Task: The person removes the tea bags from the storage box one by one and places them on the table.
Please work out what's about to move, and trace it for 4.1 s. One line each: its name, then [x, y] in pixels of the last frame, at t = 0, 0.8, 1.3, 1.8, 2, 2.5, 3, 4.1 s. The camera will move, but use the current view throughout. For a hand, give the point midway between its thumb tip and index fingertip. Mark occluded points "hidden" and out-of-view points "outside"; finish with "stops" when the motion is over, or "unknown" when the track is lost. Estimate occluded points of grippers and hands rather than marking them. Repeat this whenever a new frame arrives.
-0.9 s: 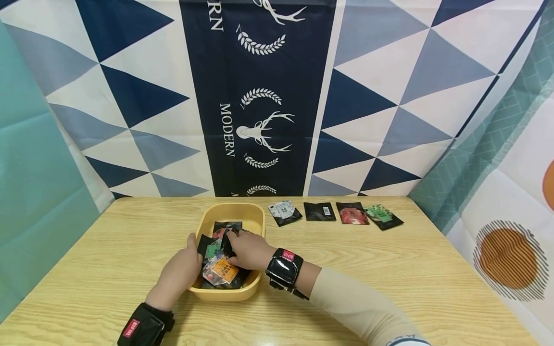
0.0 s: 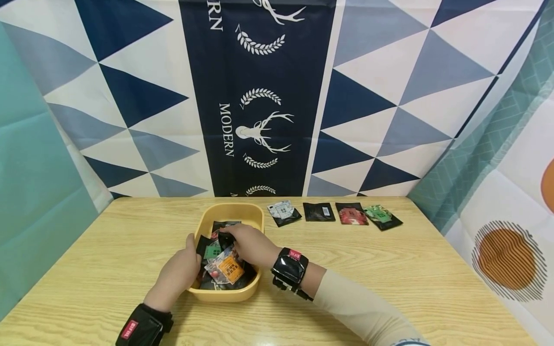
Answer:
tea bag with pale yellow label: [227, 238] [237, 227] [260, 212] [277, 216] [280, 219] [283, 234] [285, 238] [285, 242]
right hand: [237, 236] [248, 219] [276, 198] [294, 201] [297, 207] [299, 217] [301, 224] [301, 232]

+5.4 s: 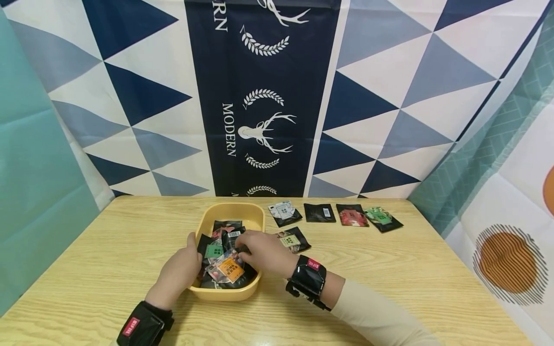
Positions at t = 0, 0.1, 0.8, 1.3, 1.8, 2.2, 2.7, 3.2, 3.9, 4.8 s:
tea bag with orange label: [230, 269] [230, 269] [223, 269] [223, 269] [223, 264] [225, 254] [233, 242] [249, 233] [282, 233] [327, 236]
right hand: [246, 253] [244, 257] [239, 278] [234, 269] [232, 260] [234, 246] [243, 235] [260, 223] [294, 221] [335, 222]

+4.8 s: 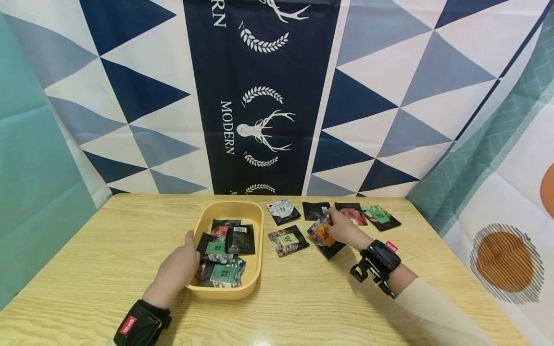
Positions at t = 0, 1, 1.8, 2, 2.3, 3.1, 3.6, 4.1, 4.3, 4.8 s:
crumpled tea bag with dark green label: [241, 239] [241, 239] [241, 239] [241, 239] [241, 239] [230, 239] [230, 242] [230, 244] [229, 244] [227, 237]
right hand: [333, 221] [337, 233] [327, 222] [312, 223] [286, 225] [244, 243] [242, 243] [246, 242] [247, 246] [241, 244]

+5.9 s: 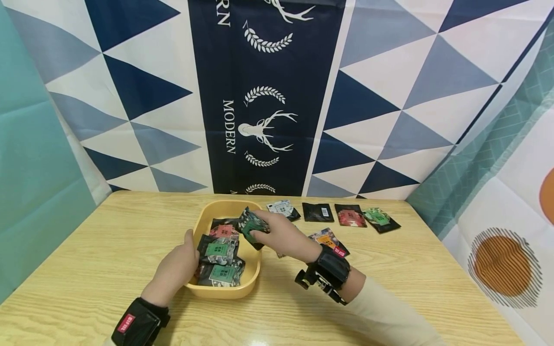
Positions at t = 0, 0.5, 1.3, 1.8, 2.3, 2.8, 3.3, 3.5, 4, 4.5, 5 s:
crumpled tea bag with dark green label: [252, 228] [284, 222] [351, 230] [366, 242] [366, 246] [367, 250] stops
right hand: [258, 224] [292, 213] [356, 221] [370, 231] [370, 232] [371, 237] [364, 232] [348, 228] [291, 227] [249, 249] [231, 253]

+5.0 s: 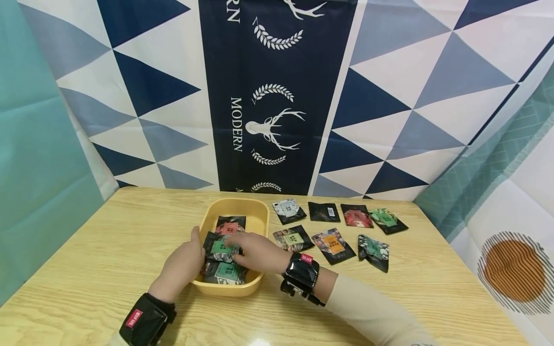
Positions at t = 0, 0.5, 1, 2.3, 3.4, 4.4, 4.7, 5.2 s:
black tea bag with green label: [221, 248] [220, 249] [220, 251] [220, 257] [252, 247] [329, 239] [360, 237] [402, 237]
right hand: [237, 251] [233, 254] [234, 255] [236, 260] [270, 245] [342, 241] [371, 238] [417, 238]

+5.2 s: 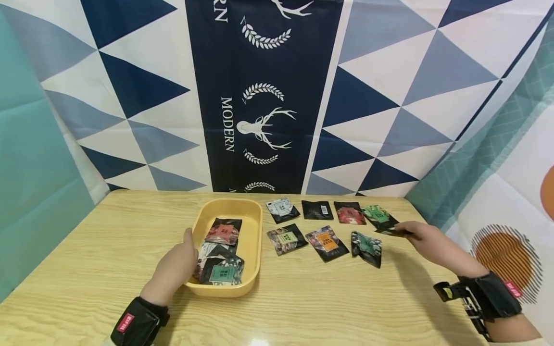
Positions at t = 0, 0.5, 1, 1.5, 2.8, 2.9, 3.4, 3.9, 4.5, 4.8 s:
black tea bag with green label: [394, 233] [411, 239] [407, 248] [409, 253] stops
right hand: [408, 233] [427, 239] [424, 254] [413, 252] [329, 242] [323, 240] [285, 240] [250, 249] [236, 259] [237, 271]

